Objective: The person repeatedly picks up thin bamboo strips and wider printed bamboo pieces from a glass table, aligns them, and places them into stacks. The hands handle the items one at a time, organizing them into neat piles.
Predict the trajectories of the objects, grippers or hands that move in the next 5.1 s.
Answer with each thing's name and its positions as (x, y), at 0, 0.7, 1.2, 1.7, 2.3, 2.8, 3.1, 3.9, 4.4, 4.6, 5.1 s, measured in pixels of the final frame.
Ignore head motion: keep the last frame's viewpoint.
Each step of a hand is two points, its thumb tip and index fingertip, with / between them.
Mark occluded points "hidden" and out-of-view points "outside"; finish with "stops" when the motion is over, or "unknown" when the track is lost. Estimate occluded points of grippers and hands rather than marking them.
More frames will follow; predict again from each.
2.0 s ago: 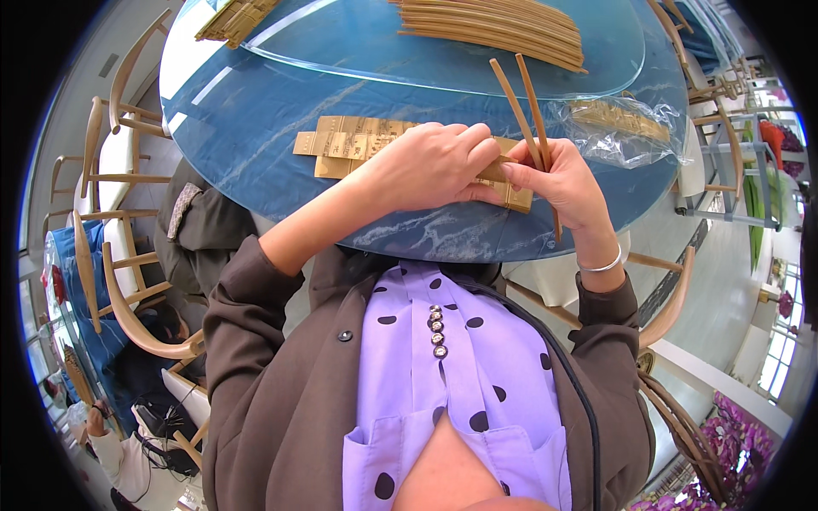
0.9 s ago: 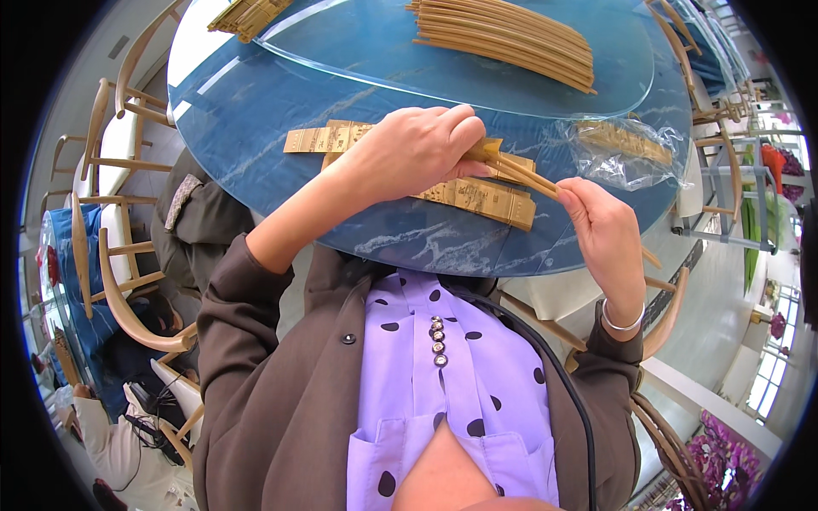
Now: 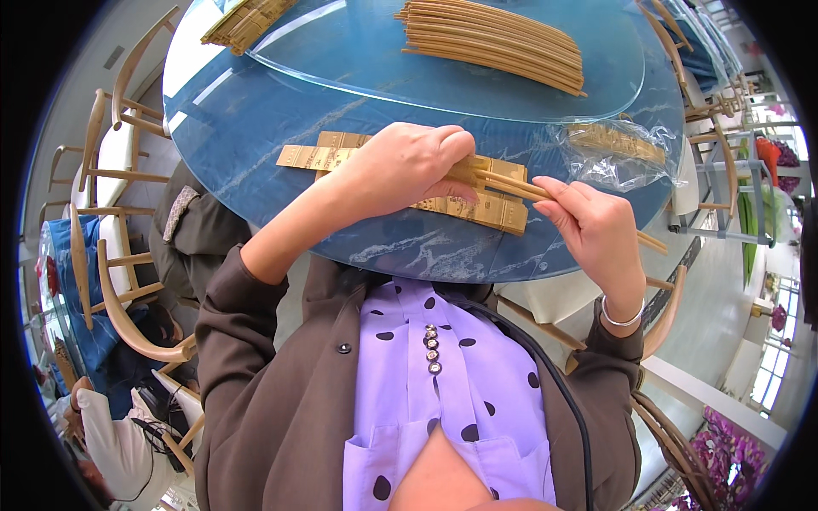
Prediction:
gold printed chopstick sleeve: (381, 160) (404, 137) (383, 119) (315, 9) (355, 59) (341, 45) (318, 42) (340, 64) (352, 68) (372, 79) (371, 84)
pair of bamboo chopsticks: (543, 195) (536, 207) (484, 197) (447, 150) (452, 168) (447, 182) (422, 170) (415, 182) (417, 203) (425, 215) (425, 221)
left hand: (470, 198)/(450, 157) (460, 215)/(442, 169) (421, 136)/(437, 151) (348, 43)/(389, 54) (368, 78)/(398, 103) (375, 79)/(410, 99) (349, 60)/(380, 76) (364, 91)/(400, 111) (365, 87)/(398, 113) (382, 103)/(413, 128) (377, 106)/(411, 131)
right hand: (540, 203)/(541, 177) (509, 202)/(505, 175) (468, 201)/(478, 171) (468, 241)/(470, 208) (480, 238)/(484, 196) (460, 237)/(466, 193) (450, 261)/(454, 238) (440, 251)/(438, 235) (430, 260)/(428, 241) (428, 254)/(429, 234) (435, 253)/(435, 238)

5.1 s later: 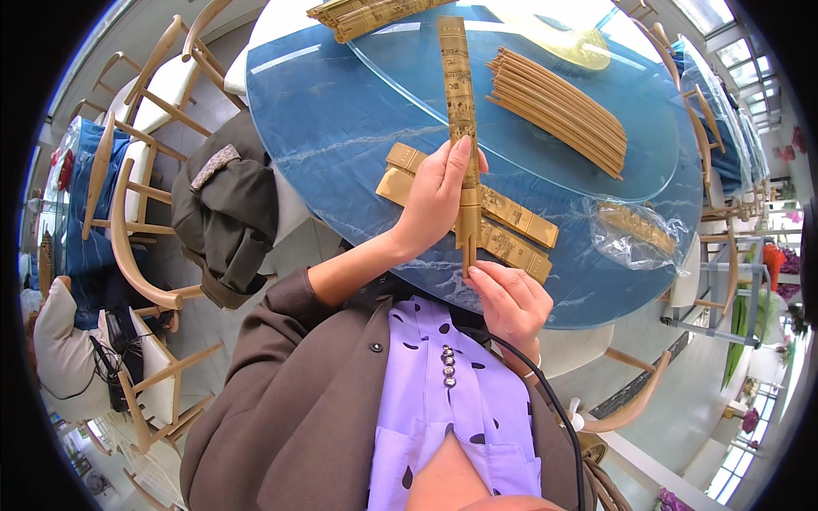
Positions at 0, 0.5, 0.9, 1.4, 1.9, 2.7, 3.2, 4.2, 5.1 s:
gold printed chopstick sleeve: (461, 121) (468, 139) (468, 146) (474, 142) (479, 141) (425, 48) outside outside hidden
left hand: (463, 142)/(479, 172) (470, 164)/(482, 191) (468, 173)/(475, 197) (477, 157)/(481, 184) (475, 164)/(480, 191) (411, 106)/(401, 107) outside/(330, 2) outside (452, 217)/(456, 204)
right hand: (466, 283)/(474, 269) (474, 272)/(473, 262) (468, 271)/(468, 265) (475, 258)/(488, 249) (470, 268)/(470, 252) (476, 237)/(485, 228) (532, 193)/(539, 192) (544, 136)/(551, 130) (573, 143)/(582, 140)

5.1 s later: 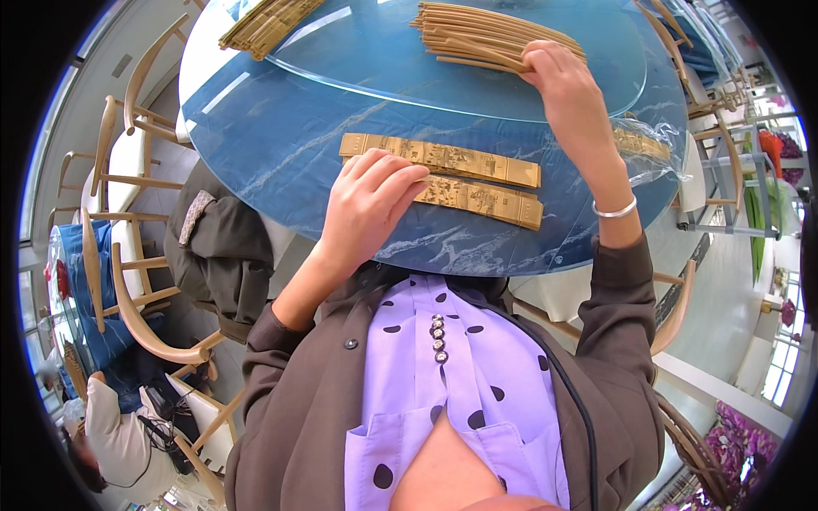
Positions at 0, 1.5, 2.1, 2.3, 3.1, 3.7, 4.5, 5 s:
gold printed chopstick sleeve: (442, 156) (439, 148) (433, 156) (431, 157) (420, 155) (423, 154) (403, 140) (404, 136)
pair of bamboo chopsticks: (505, 60) (571, 162) (558, 161) (555, 159) (555, 161) (554, 161) (582, 192) (568, 194)
left hand: (423, 185)/(422, 172) (516, 194)/(526, 159) (517, 212)/(524, 167) (514, 209)/(523, 170) (508, 196)/(507, 166) (507, 197)/(505, 165) (483, 169)/(480, 140) (492, 154)/(485, 147)
right hand: (529, 71)/(536, 65) (541, 181)/(535, 175) (531, 189)/(523, 185) (524, 188)/(520, 183) (521, 177)/(517, 172) (520, 182)/(516, 174) (573, 191)/(579, 197) (555, 194)/(554, 192)

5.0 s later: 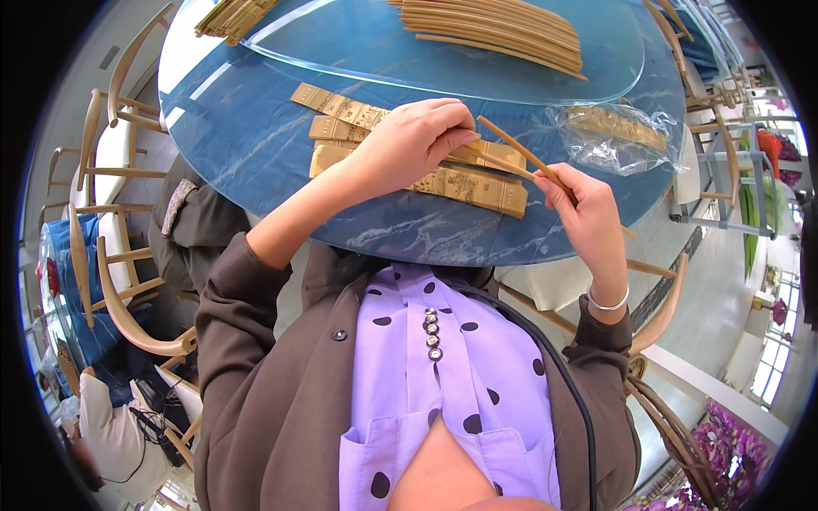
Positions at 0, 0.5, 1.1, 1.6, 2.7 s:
gold printed chopstick sleeve: (378, 119) (371, 122) (378, 113) (388, 103) (395, 107)
pair of bamboo chopsticks: (553, 180) (534, 181) (526, 177) (496, 184) (489, 226)
left hand: (471, 136)/(463, 129) (472, 117)/(461, 117) (480, 130)/(467, 122) (411, 136)/(421, 153) (456, 180)/(447, 200)
right hand: (539, 180)/(538, 178) (540, 190)/(531, 170) (534, 180)/(519, 173) (509, 195)/(493, 182) (486, 207)/(460, 221)

